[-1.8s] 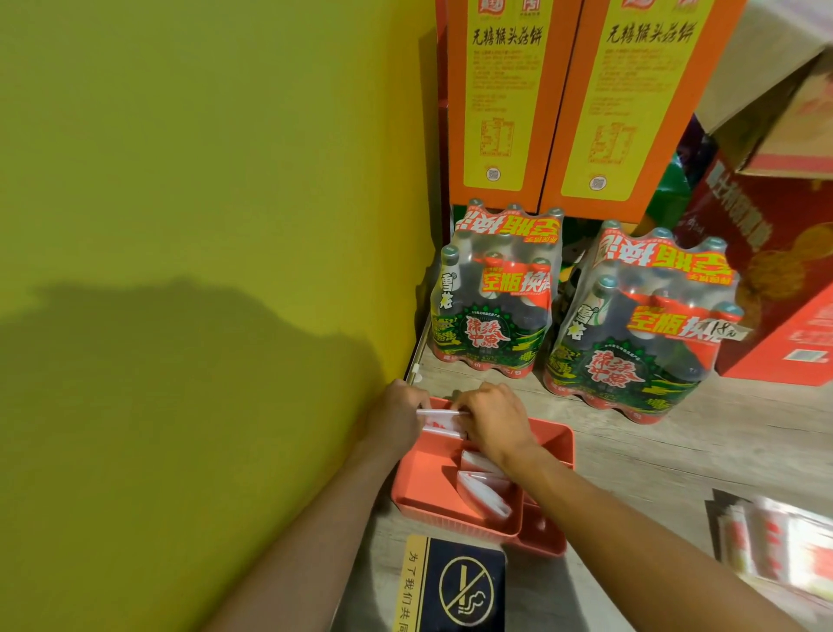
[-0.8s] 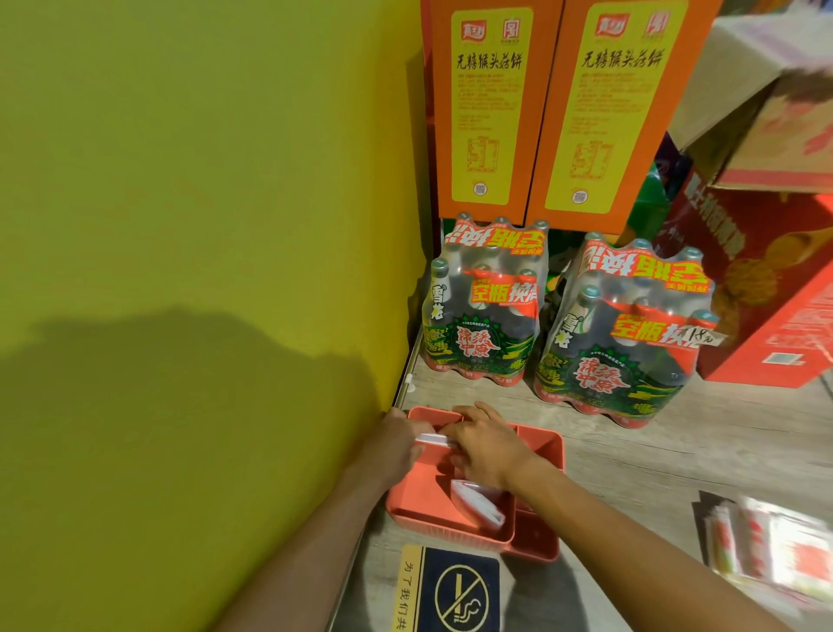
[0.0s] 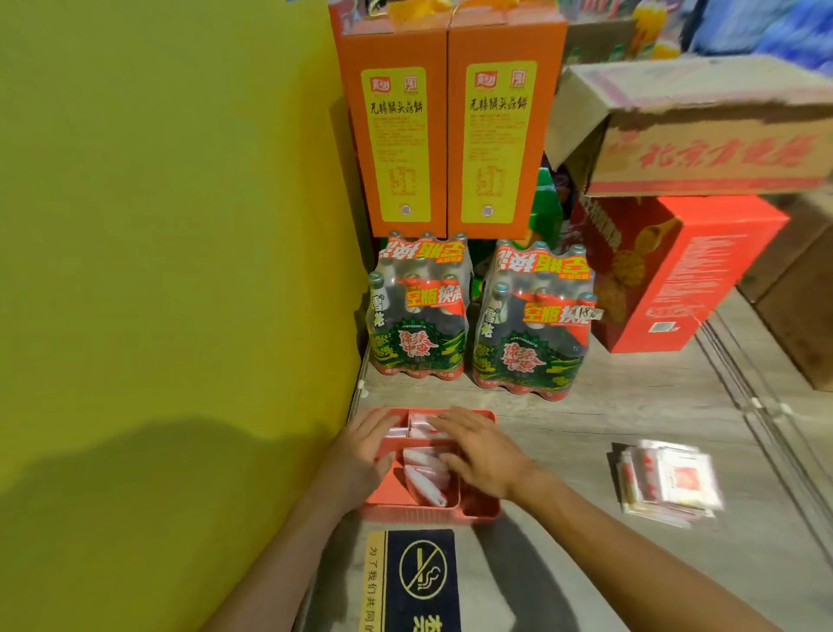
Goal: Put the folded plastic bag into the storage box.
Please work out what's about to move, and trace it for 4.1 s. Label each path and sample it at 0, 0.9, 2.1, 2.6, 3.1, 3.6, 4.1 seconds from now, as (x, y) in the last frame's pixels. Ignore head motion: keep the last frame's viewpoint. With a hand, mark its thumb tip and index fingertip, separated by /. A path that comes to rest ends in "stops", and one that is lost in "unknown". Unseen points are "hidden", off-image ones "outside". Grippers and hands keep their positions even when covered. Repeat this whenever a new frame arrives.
folded white plastic bag with red print: (685, 477) (691, 477) (599, 477) (532, 468) (357, 451) (335, 447) (337, 444)
folded white plastic bag with red print: hidden hidden (686, 469) (668, 456) (441, 425) (390, 393) (386, 395)
left hand: (394, 449)/(397, 408) (680, 504)/(666, 463) (605, 483)/(600, 466) (534, 472)/(520, 455) (357, 459)/(347, 448) (338, 456)/(326, 447) (339, 456)/(327, 445)
right hand: (439, 452)/(429, 412) (715, 523)/(699, 484) (658, 484)/(681, 454) (647, 458)/(651, 451) (448, 423)/(441, 424) (399, 395)/(394, 392) (397, 396)/(390, 391)

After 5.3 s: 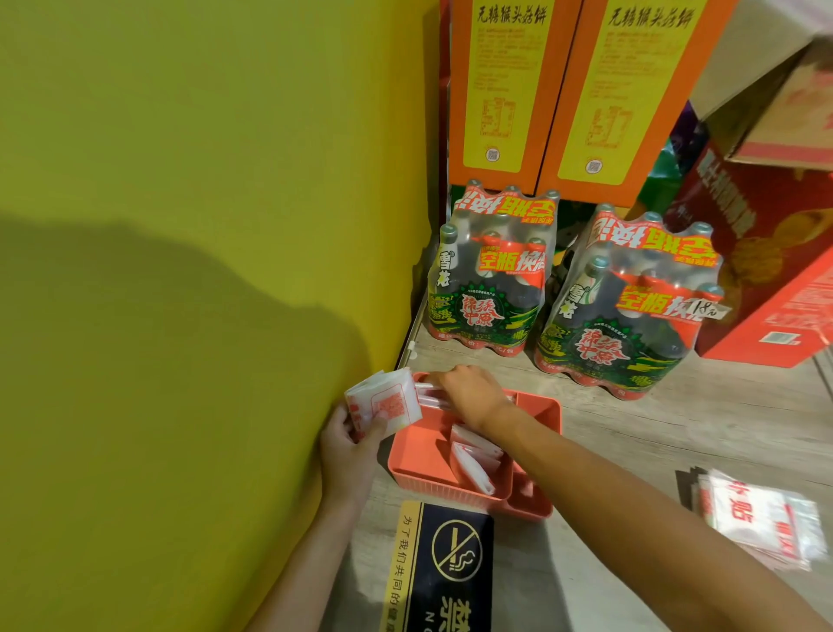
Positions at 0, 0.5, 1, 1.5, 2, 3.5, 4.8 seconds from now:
folded white plastic bag with red print: (384, 403) (388, 395) (432, 361) (449, 366) (458, 357) (436, 388) (436, 388)
left hand: (384, 417)/(376, 404) (388, 407)/(381, 394) (416, 367)/(428, 352) (427, 372)/(431, 362) (411, 400)/(430, 389) (422, 407)/(428, 379) (724, 539)/(741, 486)
right hand: (449, 393)/(431, 385) (449, 398)/(429, 387) (462, 412)/(441, 383) (457, 391)/(477, 346) (473, 359)/(468, 348) (441, 417)/(445, 384) (792, 562)/(793, 511)

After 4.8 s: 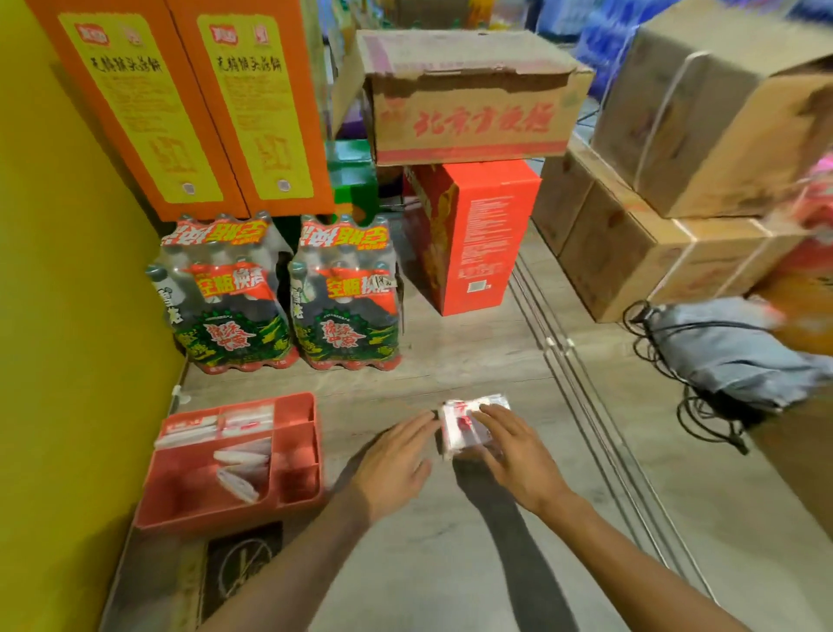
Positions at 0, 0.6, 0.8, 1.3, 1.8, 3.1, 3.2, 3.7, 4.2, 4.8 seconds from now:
folded plastic bag with red characters: (471, 418) (481, 421) (479, 420) (416, 427) (417, 471) (251, 445) (201, 448) (196, 487) (239, 479) (220, 482)
folded plastic bag with red characters: hidden hidden hidden hidden hidden (390, 392) (347, 398) (303, 418) (304, 429) (247, 451)
left hand: (430, 452)/(436, 407) (467, 433)/(461, 430) (463, 427)/(461, 429) (401, 439)/(393, 419) (421, 459)/(417, 455) (249, 445)/(234, 424) (200, 451)/(189, 436) (180, 485)/(192, 496) (239, 473)/(228, 472) (216, 484)/(200, 471)
right hand: (476, 448)/(474, 411) (494, 466)/(487, 434) (495, 459)/(490, 423) (461, 431)/(464, 403) (430, 457)/(427, 435) (395, 401)/(397, 382) (354, 405)/(354, 391) (307, 425)/(304, 403) (308, 437)/(305, 413) (248, 459)/(243, 433)

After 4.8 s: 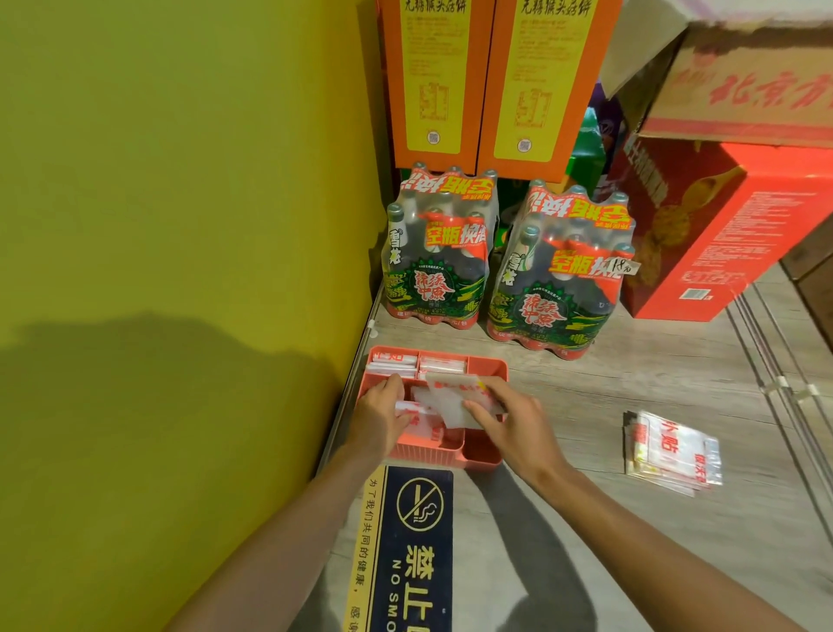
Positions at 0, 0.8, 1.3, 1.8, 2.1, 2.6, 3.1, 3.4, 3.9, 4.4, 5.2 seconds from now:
folded plastic bag with red characters: (461, 400) (423, 424) stops
folded plastic bag with red characters: (677, 450) (677, 450) (677, 450) (677, 450) (677, 450) (677, 450) (677, 450) (677, 450) (677, 450) (676, 448) (575, 424)
left hand: (409, 419)/(404, 403) (412, 425)/(401, 402) (416, 425)/(395, 400) (413, 419)/(410, 408) (434, 443)/(434, 417) (429, 456)/(434, 419) (425, 472)/(435, 422) (460, 485)/(474, 435) (635, 478)/(639, 436) (668, 455)/(674, 438) (577, 423)/(574, 411)
right hand: (466, 408)/(463, 382) (436, 430)/(435, 409) (445, 423)/(467, 358) (444, 417)/(474, 359) (450, 414)/(452, 378) (420, 449)/(435, 416) (447, 470)/(445, 427) (507, 475)/(502, 429) (685, 488)/(685, 445) (712, 501)/(691, 462) (646, 456)/(672, 431)

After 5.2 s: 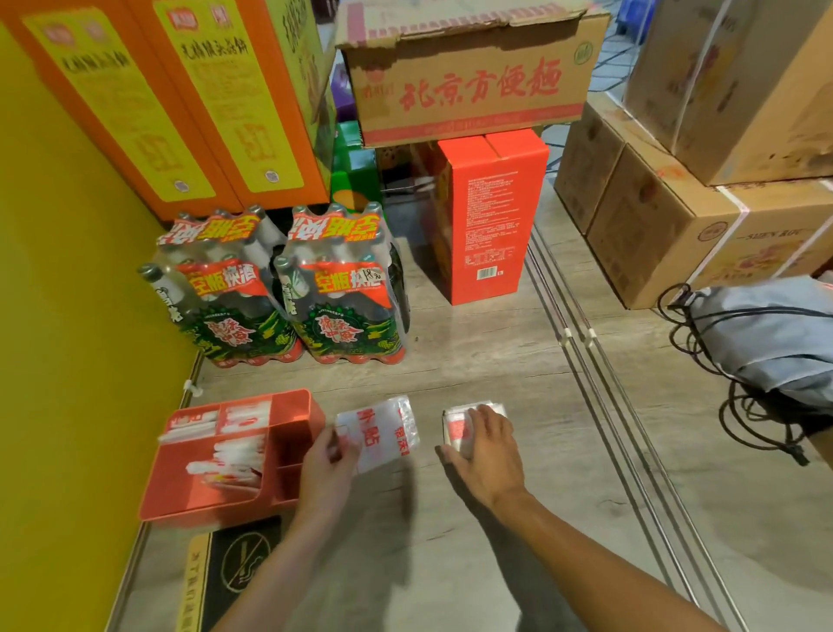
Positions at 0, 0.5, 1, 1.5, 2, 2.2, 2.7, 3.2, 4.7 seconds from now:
folded plastic bag with red characters: (377, 433) (367, 437) (251, 436) (81, 467) (66, 476) (61, 476) (79, 480) (180, 475) (209, 496)
folded white plastic bag with red print: (471, 424) (476, 427) (401, 383) (169, 457) (184, 489) (188, 492) (191, 486) hidden (225, 484)
left hand: (357, 438)/(357, 425) (343, 444)/(343, 429) (221, 448)/(222, 435) (44, 491)/(35, 482) (27, 500)/(14, 487) (25, 498)/(10, 488) (47, 500)/(33, 487) (131, 495)/(124, 480) (184, 527)/(200, 489)
right hand: (445, 443)/(471, 410) (469, 446)/(466, 411) (413, 405)/(403, 370) (188, 455)/(176, 428) (204, 495)/(188, 468) (218, 494)/(180, 465) (199, 500)/(194, 486) (240, 479)/(229, 467) (212, 516)/(226, 498)

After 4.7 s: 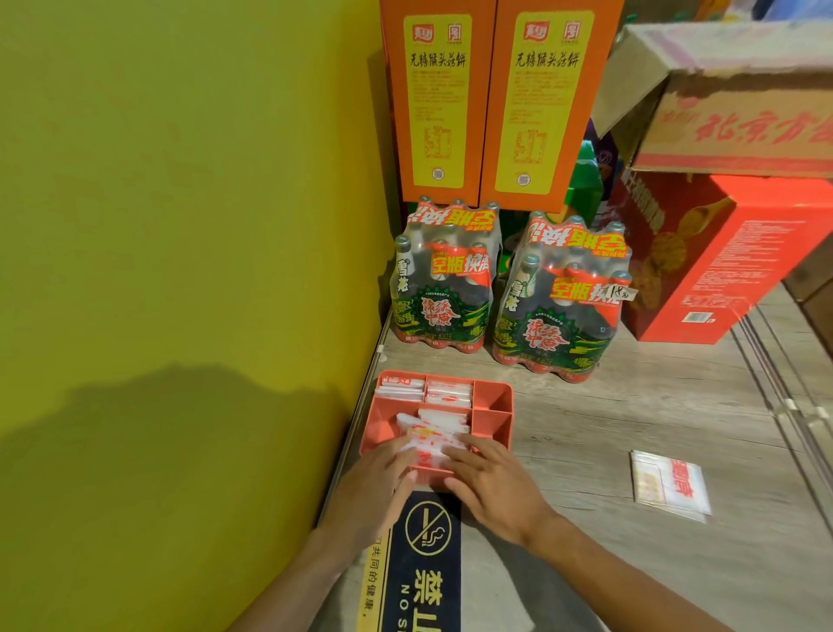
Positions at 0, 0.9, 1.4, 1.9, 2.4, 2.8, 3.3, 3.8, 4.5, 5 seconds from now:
folded white plastic bag with red and tan print: (670, 483) (670, 483) (673, 482) (681, 486) (590, 458) (465, 451) (417, 433) (447, 425) (437, 431) (428, 432)
left hand: (416, 476)/(421, 446) (617, 506)/(625, 470) (666, 494)/(650, 480) (656, 493)/(656, 479) (560, 465)/(573, 459) (448, 459)/(455, 441) (396, 436)/(400, 422) (406, 440)/(413, 423) (409, 454)/(408, 420) (406, 453)/(407, 415)
right hand: (447, 475)/(441, 462) (665, 500)/(658, 466) (678, 518)/(669, 485) (698, 502)/(707, 468) (611, 471)/(627, 456) (495, 467)/(507, 454) (430, 445)/(428, 416) (463, 436)/(459, 413) (453, 445)/(449, 422) (447, 446)/(443, 432)

